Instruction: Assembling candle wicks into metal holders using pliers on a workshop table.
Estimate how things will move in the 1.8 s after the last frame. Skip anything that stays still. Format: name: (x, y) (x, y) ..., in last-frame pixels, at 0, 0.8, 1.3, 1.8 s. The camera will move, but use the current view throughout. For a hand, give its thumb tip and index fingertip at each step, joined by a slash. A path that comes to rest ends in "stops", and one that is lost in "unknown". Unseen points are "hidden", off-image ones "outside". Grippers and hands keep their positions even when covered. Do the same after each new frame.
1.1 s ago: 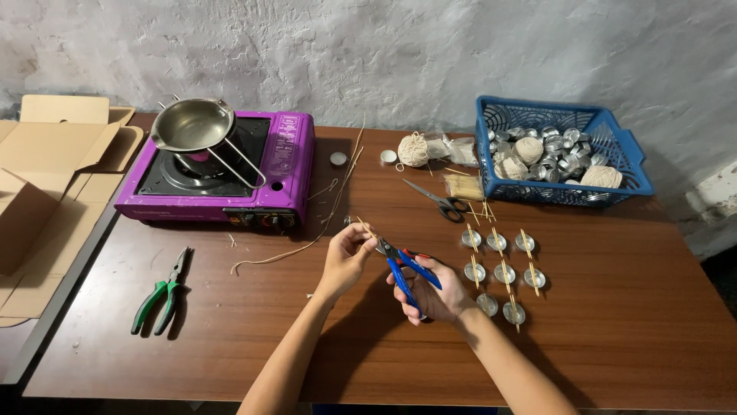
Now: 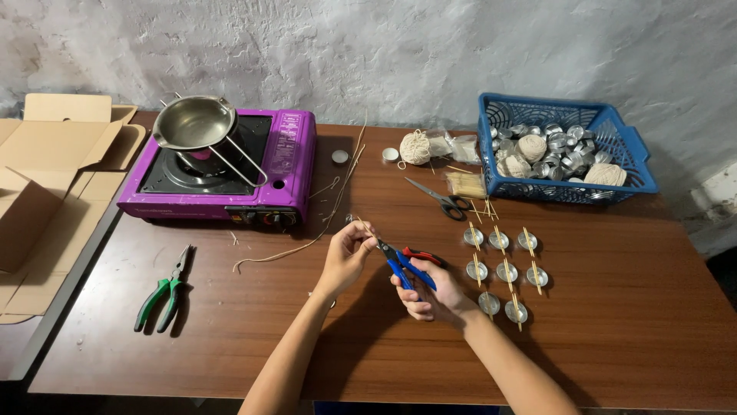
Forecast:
blue-handled cutting pliers: (398, 262) (414, 243) (406, 215) (396, 216)
right hand: (415, 258)/(397, 284) (428, 238)/(405, 258) (400, 226)/(415, 215) (397, 230)/(409, 207)

